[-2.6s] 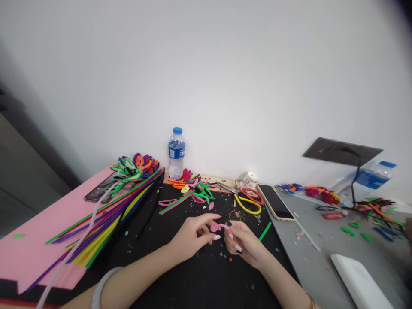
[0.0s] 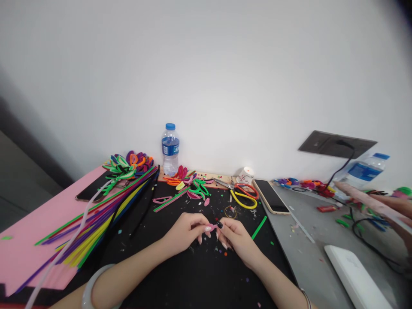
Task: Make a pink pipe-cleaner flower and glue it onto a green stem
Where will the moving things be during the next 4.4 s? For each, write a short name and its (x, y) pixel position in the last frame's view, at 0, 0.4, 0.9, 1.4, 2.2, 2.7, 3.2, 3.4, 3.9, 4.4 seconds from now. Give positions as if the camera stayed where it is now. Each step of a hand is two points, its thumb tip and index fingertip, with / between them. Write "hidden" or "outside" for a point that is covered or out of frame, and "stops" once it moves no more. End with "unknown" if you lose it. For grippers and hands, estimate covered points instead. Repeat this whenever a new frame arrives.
coiled pink pipe cleaner: (211, 227) (213, 232) (213, 232) (214, 231) (212, 224) (213, 219) stops
pink hot glue gun: (357, 196) (357, 196) (357, 196) (357, 196) (357, 196) (357, 196) (357, 196) (311, 209) (312, 195) hidden
left hand: (211, 227)/(211, 234) (212, 232)/(212, 241) (212, 232)/(212, 241) (212, 232)/(211, 240) (211, 225)/(210, 228) (211, 221)/(210, 226) (212, 219)/(210, 225) (211, 219)/(209, 225) (209, 217)/(209, 219) (211, 218)/(209, 223)
right hand: (218, 222)/(219, 238) (218, 223)/(219, 239) (217, 223)/(219, 239) (217, 223)/(220, 239) (220, 223)/(220, 238) (299, 212)/(291, 203) (327, 220)/(315, 206) (322, 218)/(316, 205) (309, 209)/(303, 196) unknown

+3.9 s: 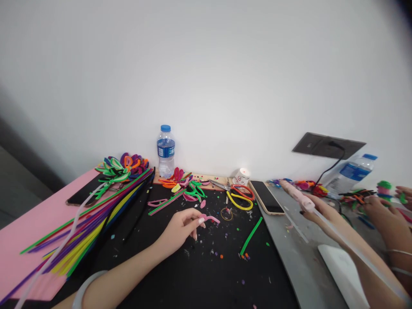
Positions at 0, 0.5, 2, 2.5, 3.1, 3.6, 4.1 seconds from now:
coiled pink pipe cleaner: (208, 218) (208, 221) (211, 232) (211, 232) (211, 233) (211, 234) (210, 230)
left hand: (204, 219)/(205, 222) (206, 220)/(204, 225) (209, 227)/(206, 234) (209, 228)/(206, 234) (209, 229)/(205, 236) (209, 231)/(205, 237) (208, 228)/(205, 234)

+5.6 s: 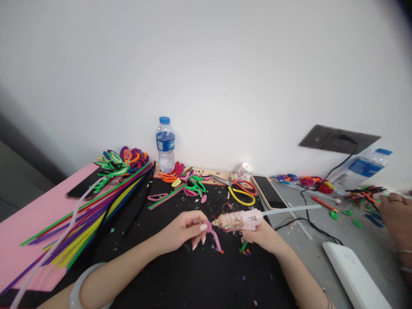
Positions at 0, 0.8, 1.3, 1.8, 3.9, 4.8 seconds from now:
coiled pink pipe cleaner: (210, 229) (210, 229) (210, 227) (210, 231) (207, 221) (207, 221)
pink hot glue gun: (240, 221) (240, 222) (240, 221) (240, 221) (272, 186) (304, 201)
left hand: (209, 226)/(206, 232) (209, 225)/(206, 230) (208, 224)/(205, 228) (208, 227)/(206, 231) (206, 219)/(203, 223) (205, 218)/(203, 223)
right hand: (237, 234)/(226, 221) (236, 235)/(226, 222) (238, 235)/(228, 223) (237, 233)/(228, 224) (266, 198)/(265, 190) (302, 209)/(307, 209)

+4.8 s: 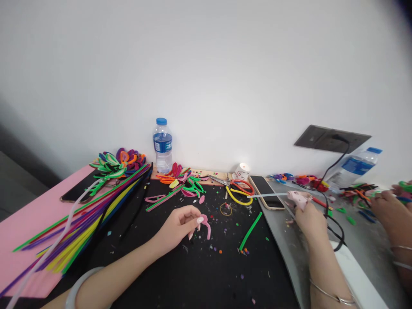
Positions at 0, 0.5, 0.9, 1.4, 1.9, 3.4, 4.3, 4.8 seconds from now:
coiled pink pipe cleaner: (205, 221) (204, 219) (202, 213) (204, 214) (204, 216) (205, 226) stops
left hand: (203, 218)/(201, 223) (202, 215)/(200, 221) (200, 210)/(199, 215) (201, 211)/(201, 214) (203, 217)/(203, 220) (201, 226)/(205, 229) (201, 227)/(205, 229) (200, 223)/(205, 226)
right hand: (298, 207)/(303, 207) (298, 200)/(299, 199) (220, 221)/(211, 217) (207, 222)/(208, 227) (212, 219)/(212, 226) (213, 228)/(212, 237) (209, 231)/(212, 238) (215, 221)/(218, 231)

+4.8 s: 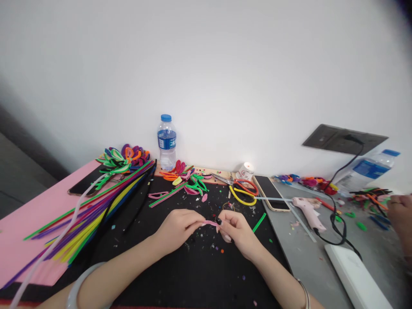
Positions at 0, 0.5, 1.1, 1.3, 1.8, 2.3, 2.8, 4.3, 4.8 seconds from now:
coiled pink pipe cleaner: (209, 222) (209, 227) (209, 231) (209, 230) (207, 219) (208, 219) (209, 223) (208, 228) (208, 233)
left hand: (202, 222)/(207, 224) (204, 226)/(207, 228) (204, 230)/(206, 233) (204, 232)/(206, 235) (204, 219)/(206, 219) (202, 217)/(208, 220) (203, 222)/(210, 226) (205, 228)/(210, 232) (203, 230)/(207, 236)
right hand: (218, 220)/(220, 230) (215, 223)/(218, 234) (213, 228)/(217, 239) (212, 229)/(216, 239) (217, 218)/(220, 230) (218, 218)/(221, 230) (218, 219)/(220, 230) (212, 225)/(217, 233) (210, 230)/(214, 239)

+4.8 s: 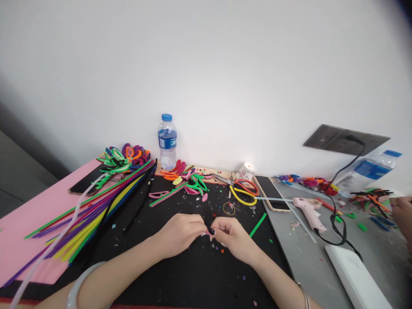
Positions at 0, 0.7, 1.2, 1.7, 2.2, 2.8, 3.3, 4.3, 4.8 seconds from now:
coiled pink pipe cleaner: (209, 233) (209, 225) (210, 221) (208, 219) (208, 224) (209, 218) (208, 216) (205, 211) (205, 211)
pink hot glue gun: (309, 211) (309, 211) (309, 211) (309, 211) (309, 211) (309, 211) (309, 211) (307, 206) (308, 203)
left hand: (203, 230)/(207, 236) (206, 224)/(211, 227) (207, 221)/(210, 222) (206, 218)/(206, 224) (207, 223)/(206, 230) (208, 219)/(209, 218) (206, 216)/(208, 214) (206, 210)/(204, 210) (204, 208)/(204, 209)
right hand: (210, 230)/(214, 239) (217, 219)/(220, 228) (218, 218)/(220, 228) (217, 222)/(213, 222) (216, 225)/(212, 230) (217, 222)/(213, 226) (216, 223)/(214, 229) (302, 215)/(312, 211) (299, 209)/(309, 210)

